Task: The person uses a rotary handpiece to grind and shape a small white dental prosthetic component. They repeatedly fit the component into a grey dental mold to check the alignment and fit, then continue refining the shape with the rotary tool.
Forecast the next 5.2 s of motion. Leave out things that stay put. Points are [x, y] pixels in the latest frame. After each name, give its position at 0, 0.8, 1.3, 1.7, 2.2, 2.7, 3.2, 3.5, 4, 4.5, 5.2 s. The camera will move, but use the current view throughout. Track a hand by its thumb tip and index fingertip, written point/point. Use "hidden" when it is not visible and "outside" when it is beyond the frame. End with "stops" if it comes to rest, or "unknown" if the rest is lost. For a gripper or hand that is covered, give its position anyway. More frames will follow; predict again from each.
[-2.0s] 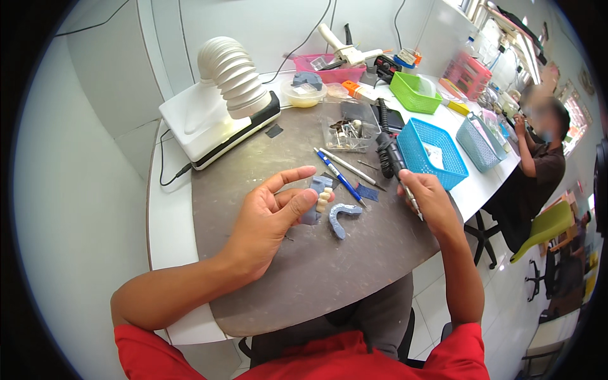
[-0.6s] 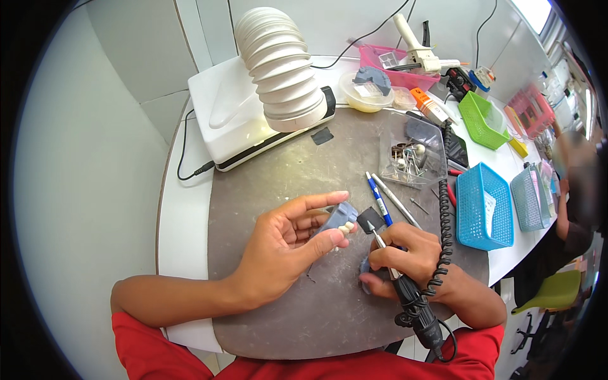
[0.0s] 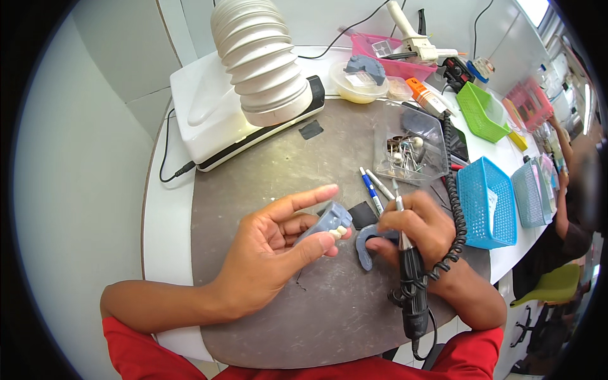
black rotary handpiece with coiled cord: [411, 275] [428, 298] stops
thick grey dental mold with pale blue base: [329, 221] [339, 240] [338, 242] [338, 242] [339, 239] [340, 239] [343, 238] [340, 239] stops
small white dental bridge: [337, 233] [351, 251] stops
thin grey horseshoe dental mold: [367, 239] [370, 260] hidden hidden hidden hidden hidden hidden hidden hidden hidden
left hand: [331, 240]/[334, 197] [342, 258]/[347, 217] [342, 260]/[346, 221] [341, 259]/[346, 220] [342, 258]/[346, 220] [341, 255]/[346, 220] [344, 253]/[349, 221] [343, 257]/[347, 218] [343, 260]/[344, 217] stops
right hand: [375, 247]/[378, 225] [370, 279]/[386, 260] [367, 279]/[381, 262] [366, 278]/[381, 262] [368, 276]/[382, 262] [367, 280]/[381, 264] [371, 280]/[386, 263] [368, 278]/[383, 264] stops

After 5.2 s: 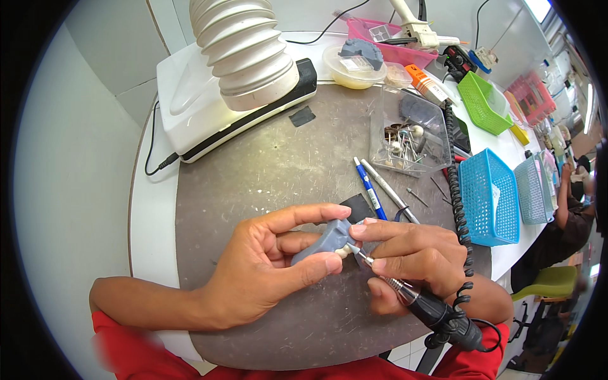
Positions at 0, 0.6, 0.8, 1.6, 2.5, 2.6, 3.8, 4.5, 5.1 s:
left hand: [334, 265]/[336, 212] [332, 261]/[334, 213] [333, 259]/[335, 213] [332, 258]/[336, 214] [335, 257]/[339, 217] [335, 256]/[340, 217] [337, 253]/[339, 215] [336, 253]/[340, 217] [335, 260]/[337, 214]

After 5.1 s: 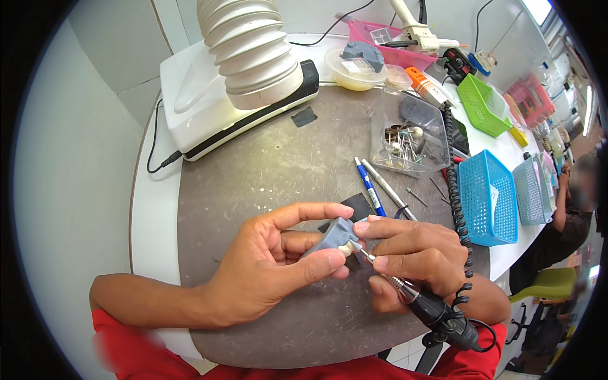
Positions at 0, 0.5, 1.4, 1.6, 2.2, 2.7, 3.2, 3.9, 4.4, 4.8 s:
black rotary handpiece with coiled cord: [425, 305] [454, 281] [416, 273] [422, 269] [420, 273] [441, 288] [428, 297] [423, 299] stops
thick grey dental mold with pale blue base: [333, 236] [339, 223] [334, 216] [320, 196] [297, 169] stops
small white dental bridge: [346, 249] [350, 240] [352, 230] [358, 227] [347, 235] [337, 232] [343, 241] stops
left hand: [337, 257]/[338, 213] [341, 253]/[339, 199] [336, 245]/[334, 187] [325, 226]/[322, 171] [333, 247]/[344, 212] [335, 238]/[346, 225] [333, 243]/[346, 232] [337, 247]/[346, 233] stops
right hand: [362, 281]/[377, 265] [384, 258]/[401, 236] [345, 247]/[365, 225] [355, 244]/[376, 221] [350, 254]/[363, 231] [387, 254]/[380, 238] [368, 271]/[384, 254] [362, 269]/[377, 257] stops

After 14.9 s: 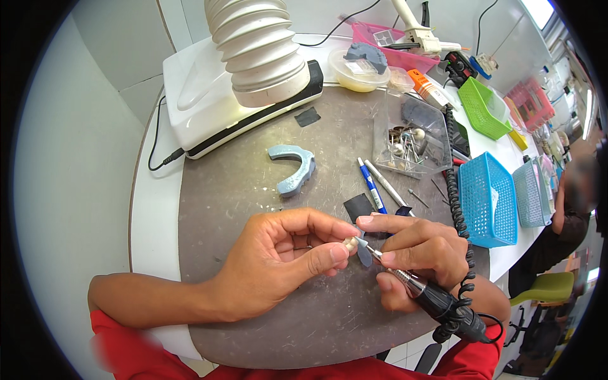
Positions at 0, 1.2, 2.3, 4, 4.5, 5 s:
black rotary handpiece with coiled cord: [432, 298] [429, 297] [430, 296] [443, 277] [432, 254] [431, 256]
right hand: [372, 273]/[386, 261] [368, 272]/[381, 258] [368, 269]/[382, 256] [381, 258]/[395, 230] [373, 224]/[376, 207] [369, 242]/[371, 222]

